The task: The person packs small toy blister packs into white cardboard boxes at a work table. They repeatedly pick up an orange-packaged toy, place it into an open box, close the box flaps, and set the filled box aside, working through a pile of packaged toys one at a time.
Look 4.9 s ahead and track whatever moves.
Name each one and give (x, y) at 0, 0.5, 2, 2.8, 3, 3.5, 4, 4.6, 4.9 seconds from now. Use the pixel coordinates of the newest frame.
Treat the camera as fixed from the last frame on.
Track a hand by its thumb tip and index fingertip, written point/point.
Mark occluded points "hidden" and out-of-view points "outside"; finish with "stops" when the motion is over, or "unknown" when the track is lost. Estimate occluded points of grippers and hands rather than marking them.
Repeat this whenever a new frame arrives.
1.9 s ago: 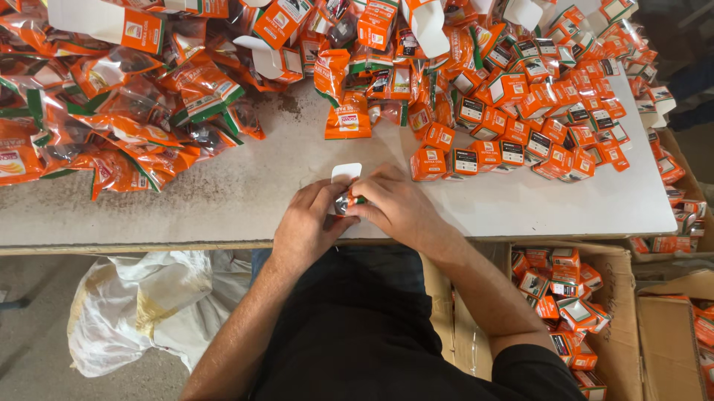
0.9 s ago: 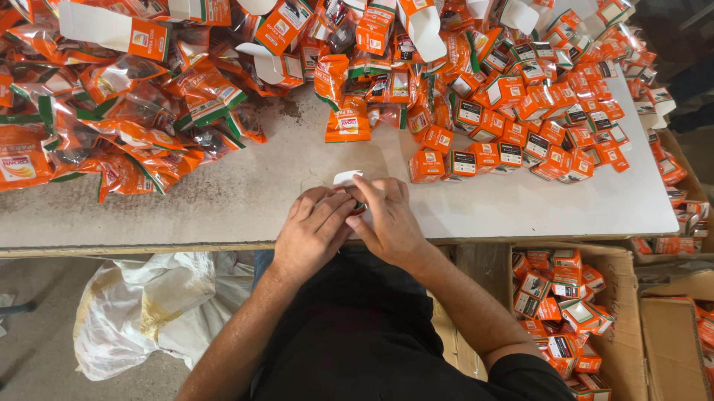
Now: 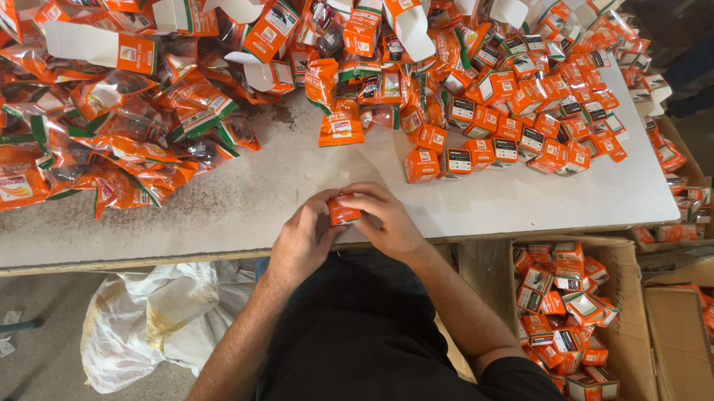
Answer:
small orange carton with white flaps: (344, 211) (342, 207) (400, 171) stops
small orange carton with white flaps: (267, 75) (267, 75) (268, 94) (342, 218) (339, 211) (341, 200) stops
orange plastic toy packet: hidden hidden (349, 215) (371, 211) (376, 210) (391, 207) (338, 206) stops
left hand: (341, 228)/(329, 206) (342, 230)/(339, 218) (285, 122)/(278, 110) (314, 236)/(329, 217) (330, 240)/(325, 221) (339, 221)/(329, 186) (338, 225)/(330, 190) (341, 228)/(336, 196) (338, 226)/(327, 199)
right hand: (351, 222)/(342, 200) (346, 229)/(341, 208) (355, 216)/(348, 209) (360, 209)/(360, 193) (356, 198)/(357, 192) (376, 223)/(396, 186) (349, 222)/(346, 198) (347, 216)/(345, 203) (340, 200)/(339, 195)

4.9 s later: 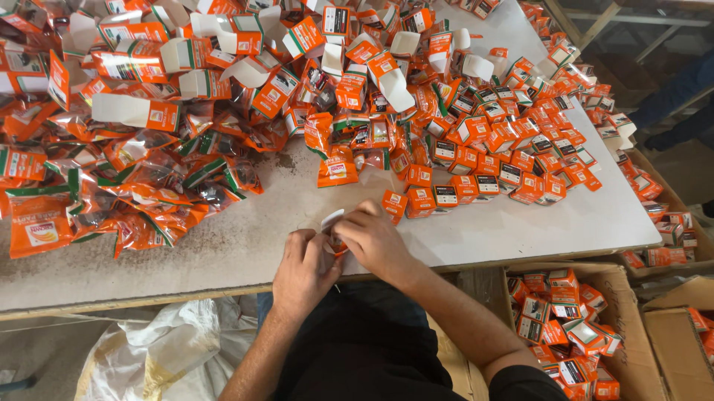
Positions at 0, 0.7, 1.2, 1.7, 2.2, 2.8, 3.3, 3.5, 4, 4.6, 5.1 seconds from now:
small orange carton with white flaps: (394, 205) (394, 205) (394, 205) (394, 205) (394, 205) (407, 188) hidden hidden hidden hidden hidden
small orange carton with white flaps: (335, 236) (340, 235) (344, 253) (341, 248) (374, 250) (409, 221) hidden hidden hidden hidden hidden
closed orange carton with black label: (421, 202) (421, 202) (421, 202) (421, 202) (421, 202) (441, 206) (421, 212) (421, 212) (421, 212) (421, 212) hidden
left hand: (338, 263)/(327, 237) (335, 262)/(337, 241) (343, 272)/(333, 254) (340, 270)/(334, 249) (361, 275)/(367, 259) (410, 240)/(418, 199) (460, 185)/(480, 137) (475, 181)/(485, 130) (502, 134)/(490, 96) (505, 88)/(491, 58) (378, 84)/(403, 63)
right hand: (339, 238)/(338, 233) (355, 256)/(352, 235) (356, 249)/(346, 233) (344, 263)/(340, 246) (375, 270)/(369, 252) (460, 209)/(459, 188) (438, 215)/(453, 188) (435, 217)/(450, 192) (503, 174)/(511, 162) (457, 184)/(468, 169) (388, 185)/(390, 178)

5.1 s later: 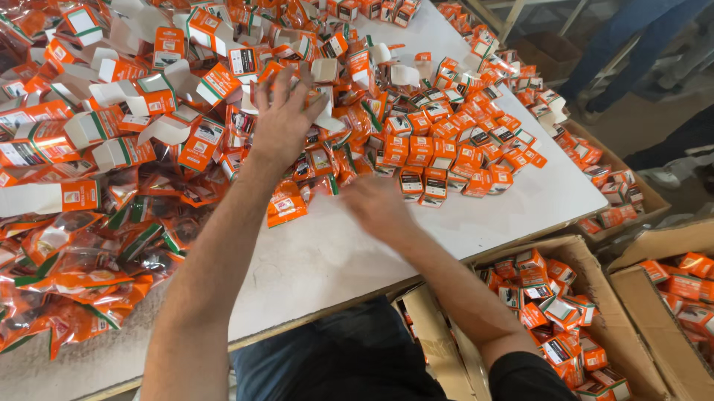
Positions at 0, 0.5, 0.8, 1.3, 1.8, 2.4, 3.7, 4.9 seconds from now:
small orange carton with white flaps: hidden (269, 216) (270, 272) (286, 279) (289, 284) (311, 286) (312, 272) (309, 277)
orange plastic toy packet: (286, 205) (303, 239) (312, 277) (332, 278) (325, 285) (340, 276) (312, 279) hidden
left hand: (311, 112)/(330, 87) (296, 232)/(265, 219) (290, 284)/(270, 278) (308, 291)/(281, 286) (298, 311)/(300, 289) (321, 315)/(298, 295) (322, 298)/(311, 273) (323, 296)/(315, 284)
right hand: (347, 204)/(348, 197) (321, 245)/(314, 230) (309, 285)/(311, 255) (334, 273)/(326, 265) (314, 284)/(320, 268) (326, 270)/(326, 261) (323, 291)/(323, 271) (327, 291)/(318, 275)

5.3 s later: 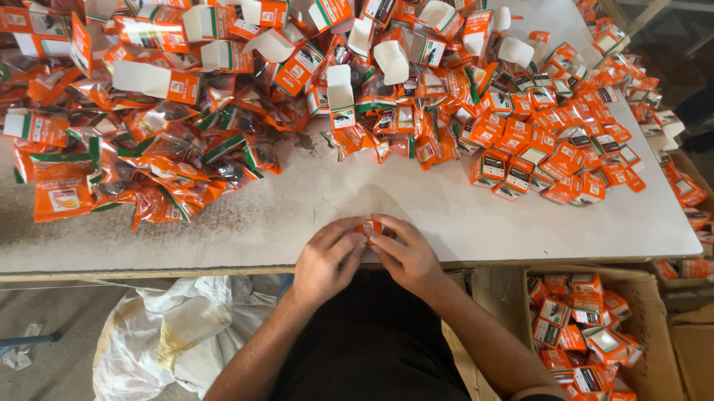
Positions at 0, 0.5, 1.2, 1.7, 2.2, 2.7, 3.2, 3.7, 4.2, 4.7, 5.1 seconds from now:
small orange carton with white flaps: (368, 231) (398, 215) (506, 147) stops
small orange carton with white flaps: (340, 97) (340, 97) (286, 118) (346, 226) (365, 243) (369, 226) (356, 234) (371, 224) (372, 229) (375, 221) (371, 223)
orange plastic toy packet: (348, 139) (348, 139) (325, 155) (395, 233) (394, 230) (391, 236) (369, 226) (372, 235) (372, 234) (379, 229) hidden
left hand: (363, 247)/(363, 235) (351, 255)/(362, 225) (307, 143)/(286, 125) (349, 250)/(330, 224) (340, 261)/(348, 244) (362, 250)/(359, 223) (363, 253)/(360, 208) (364, 259)/(360, 223) (367, 254)/(359, 226) (369, 251)/(369, 232) (366, 249)/(364, 230)
right hand: (377, 247)/(366, 229) (399, 230)/(400, 210) (315, 174)/(308, 137) (401, 233)/(391, 227) (378, 233)/(379, 220) (391, 235)/(395, 199) (376, 224)/(385, 214) (370, 256)/(371, 221) (376, 235)/(374, 228) (386, 233)/(394, 217) (374, 233)/(375, 218)

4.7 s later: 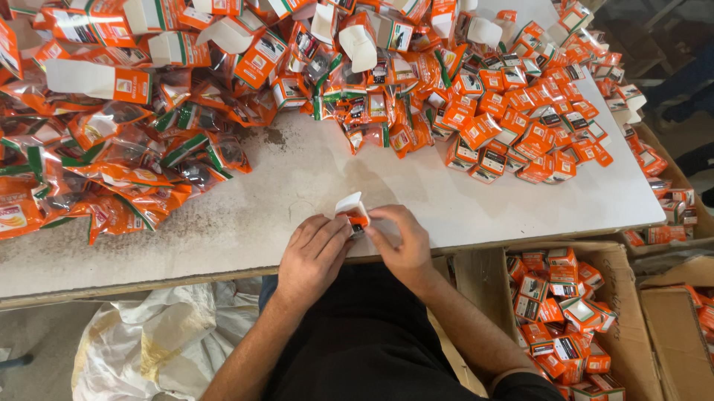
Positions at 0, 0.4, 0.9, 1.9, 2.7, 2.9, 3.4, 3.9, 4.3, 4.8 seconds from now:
small orange carton with white flaps: (108, 81) (108, 81) (108, 81) (108, 81) (272, 148) (335, 219) (337, 221) (338, 215) (339, 216) (346, 220)
orange plastic toy packet: hidden hidden hidden (321, 192) (356, 222) (390, 228) (358, 237) (391, 219) (346, 224) (347, 230)
left hand: (350, 243)/(348, 225) (347, 242)/(344, 222) (342, 241)/(329, 223) (301, 191)/(312, 177) (282, 189)/(284, 168) (310, 240)/(323, 225) (322, 238)/(329, 217) (342, 233)/(330, 202) (342, 242)/(335, 199) (346, 249)/(339, 216)
right hand: (366, 224)/(372, 208) (354, 224)/(354, 209) (352, 236)/(348, 215) (326, 246)/(320, 207) (363, 221)/(348, 214) (368, 211)/(364, 207) (357, 216)/(356, 201) (383, 230)/(391, 186) (346, 233)/(350, 224) (349, 225)/(350, 215)

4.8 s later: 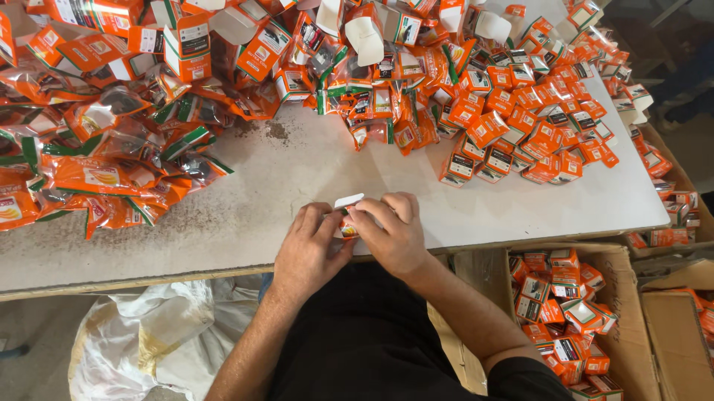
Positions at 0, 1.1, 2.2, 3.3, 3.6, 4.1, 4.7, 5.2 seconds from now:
small orange carton with white flaps: (348, 217) (346, 215) (357, 214) (438, 170) stops
small orange carton with white flaps: (189, 49) (189, 49) (189, 49) (189, 49) (189, 49) (185, 47) (335, 219) (351, 228)
orange plastic toy packet: hidden hidden hidden (61, 181) (359, 216) (378, 218) (374, 225) (371, 230)
left hand: (347, 246)/(340, 212) (348, 239)/(345, 222) (327, 241)/(329, 220) (107, 188)/(101, 187) (353, 221)/(350, 216) (171, 69)/(155, 26) (339, 222)/(330, 211) (350, 255)/(342, 217)
right hand: (351, 222)/(352, 212) (351, 224)/(353, 197) (366, 234)/(365, 216) (344, 243)/(344, 225) (359, 222)/(349, 187) (368, 220)/(377, 216) (397, 216)/(381, 201) (352, 228)/(358, 218)

